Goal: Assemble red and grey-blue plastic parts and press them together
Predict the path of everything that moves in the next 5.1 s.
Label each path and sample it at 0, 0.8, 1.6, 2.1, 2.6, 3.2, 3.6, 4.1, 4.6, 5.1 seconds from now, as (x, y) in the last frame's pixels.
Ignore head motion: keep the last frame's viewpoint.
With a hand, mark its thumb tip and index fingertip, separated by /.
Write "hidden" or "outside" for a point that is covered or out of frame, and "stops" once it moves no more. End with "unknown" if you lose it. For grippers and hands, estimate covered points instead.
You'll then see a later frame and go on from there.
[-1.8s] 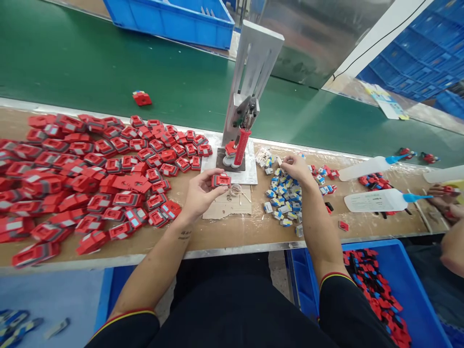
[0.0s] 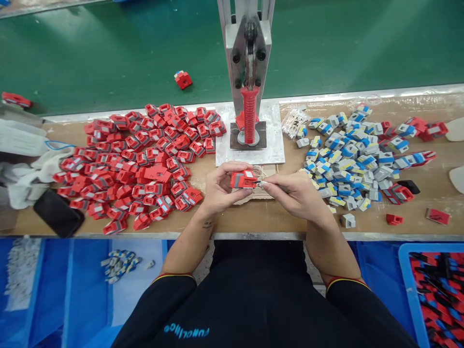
red plastic housing: (244, 180) (244, 183) (246, 188) (244, 192) (248, 201) (244, 194) (243, 193) (243, 195) (246, 203) (249, 210)
small white-handled tool: (262, 182) (260, 185) (261, 193) (258, 196) (260, 205) (260, 197) (259, 196) (257, 198) (258, 207) (259, 215)
left hand: (254, 195)/(246, 171) (255, 198)/(250, 173) (256, 206)/(254, 180) (255, 210)/(255, 185) (256, 220)/(260, 198) (253, 212)/(253, 185) (254, 210)/(254, 185) (255, 213)/(256, 186) (254, 224)/(260, 201) (257, 231)/(264, 212)
right hand: (261, 185)/(259, 193) (259, 186)/(259, 197) (259, 193)/(272, 208) (258, 197)/(270, 210) (261, 207)/(272, 217) (262, 198)/(267, 210) (260, 196)/(268, 211) (259, 199)/(268, 213) (260, 207)/(272, 220) (260, 214)/(274, 224)

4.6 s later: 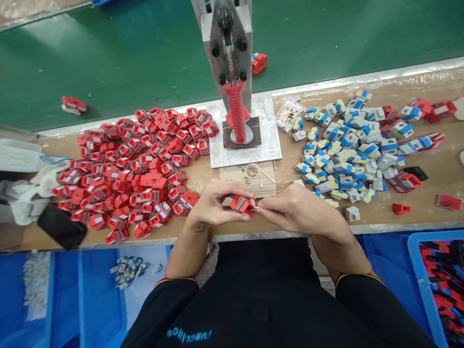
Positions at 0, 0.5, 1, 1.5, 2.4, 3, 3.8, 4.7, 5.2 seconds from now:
red plastic housing: (243, 205) (246, 212) (236, 203) (211, 166) (203, 175) (209, 185) (221, 175) (221, 185) (221, 184)
small white-handled tool: (256, 208) (258, 216) (276, 196) (298, 124) (281, 156) (285, 159) (303, 140) (243, 186) (241, 189)
left hand: (253, 226)/(257, 202) (256, 233)/(262, 212) (245, 223)/(248, 200) (218, 178)/(208, 158) (213, 180)/(208, 164) (208, 188)/(214, 181) (233, 188)/(220, 167) (236, 195)/(223, 175) (237, 194)/(224, 175)
right hand: (257, 208)/(271, 220) (259, 215)/(274, 223) (278, 193)/(284, 206) (302, 129)/(292, 129) (286, 148)/(286, 153) (294, 155)/(292, 158) (312, 146)/(303, 143) (249, 189)/(246, 191) (246, 193)/(242, 196)

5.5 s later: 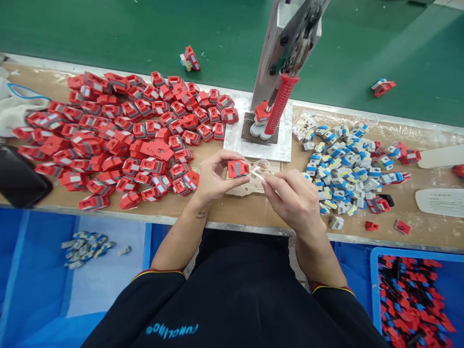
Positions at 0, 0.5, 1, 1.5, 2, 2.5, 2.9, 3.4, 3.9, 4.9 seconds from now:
red plastic housing: (238, 168) (238, 169) (237, 168) (212, 154) (212, 154) (219, 157) (223, 160) (224, 160) (222, 160) (219, 159)
small white-handled tool: (259, 176) (258, 178) (264, 174) (251, 179) (248, 187) (321, 154) (295, 146) (296, 149) (292, 152) (295, 143)
left hand: (253, 182)/(241, 161) (253, 181)/(241, 161) (253, 180)/(242, 160) (227, 161)/(213, 144) (226, 162)/(213, 144) (235, 167)/(219, 146) (237, 168)/(223, 149) (237, 169)/(224, 149) (236, 168)/(223, 149) (234, 167)/(220, 148)
right hand: (264, 180)/(259, 182) (263, 181)/(259, 184) (269, 178)/(266, 183) (256, 182)/(256, 188) (252, 190)/(257, 198) (329, 160)/(323, 165) (303, 149)/(301, 150) (305, 160)/(296, 152) (303, 166)/(291, 159) (301, 145)/(296, 150)

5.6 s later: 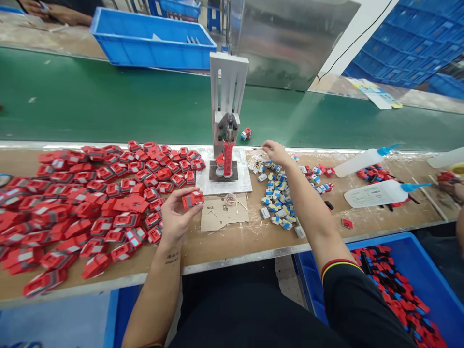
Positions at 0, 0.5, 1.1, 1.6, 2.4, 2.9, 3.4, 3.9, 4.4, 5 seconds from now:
red plastic housing: (192, 200) (193, 200) (219, 190) (217, 189) (220, 198) (221, 197) (219, 204) (225, 203) (225, 209) (202, 186)
grey-blue plastic part: hidden (277, 167) (272, 180) (242, 187) (233, 194) (230, 196) (222, 213) (228, 215) (227, 220) hidden
left hand: (205, 204)/(193, 191) (204, 203)/(193, 192) (227, 200)/(220, 182) (221, 197)/(216, 179) (229, 204)/(227, 189) (231, 204)/(229, 187) (206, 193)/(217, 201) (233, 228)/(224, 194) (231, 233)/(224, 200) (211, 197)/(209, 181)
right hand: (263, 148)/(259, 150) (268, 168)/(265, 169) (272, 185)/(266, 175) (243, 191)/(241, 185) (229, 203)/(232, 195) (226, 204)/(232, 199) (223, 224)/(216, 196) (232, 226)/(230, 197) (230, 234)/(227, 202) (246, 180)/(239, 170)

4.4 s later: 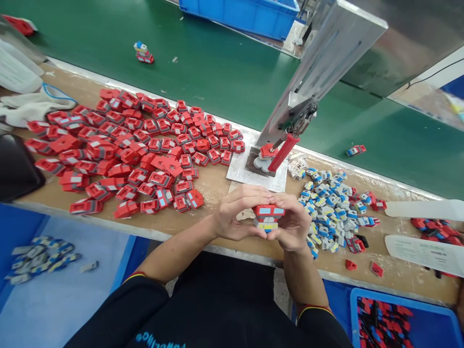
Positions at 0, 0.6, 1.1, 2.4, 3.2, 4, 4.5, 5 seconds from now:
red plastic housing: (269, 212) (244, 175) (252, 161) (265, 188) (392, 25) (244, 140) (268, 148) (268, 149)
grey-blue plastic part: (268, 225) hidden hidden (250, 193) (360, 50) (281, 146) (266, 164) (267, 165)
red press lever: (283, 153) (283, 153) (439, 98) (281, 153) outside (347, 33) (395, 26) (295, 157)
red and grey-blue assembly: (268, 153) (268, 153) (268, 153) (341, 175) (409, 216) (363, 142) stops
left hand: (269, 242)/(274, 203) (248, 189)/(250, 170) (251, 173)/(250, 164) (257, 195)/(259, 183) outside (250, 154)/(243, 136) (266, 159)/(269, 143) unknown
right hand: (266, 241)/(274, 206) (299, 187)/(290, 170) unknown

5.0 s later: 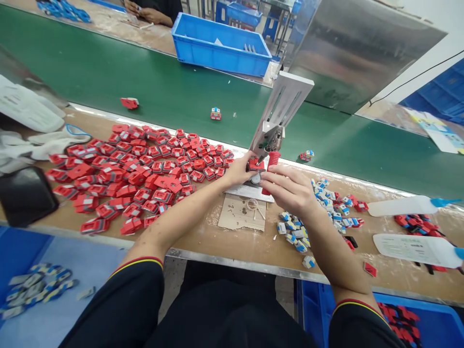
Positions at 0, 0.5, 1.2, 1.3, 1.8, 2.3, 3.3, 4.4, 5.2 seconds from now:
red plastic housing: hidden hidden hidden hidden (218, 171) (215, 169) (245, 198) stops
thin cotton swab: hidden hidden hidden hidden (261, 214) (254, 207) (270, 197) (262, 197) (267, 198)
right hand: (263, 188)/(257, 188) (269, 183)/(282, 174) (252, 185)/(265, 180) (249, 181)/(263, 177) (271, 199)/(275, 199) (257, 207)/(253, 209) (279, 194)/(283, 197) (268, 196)/(273, 199) (275, 196)/(280, 202)

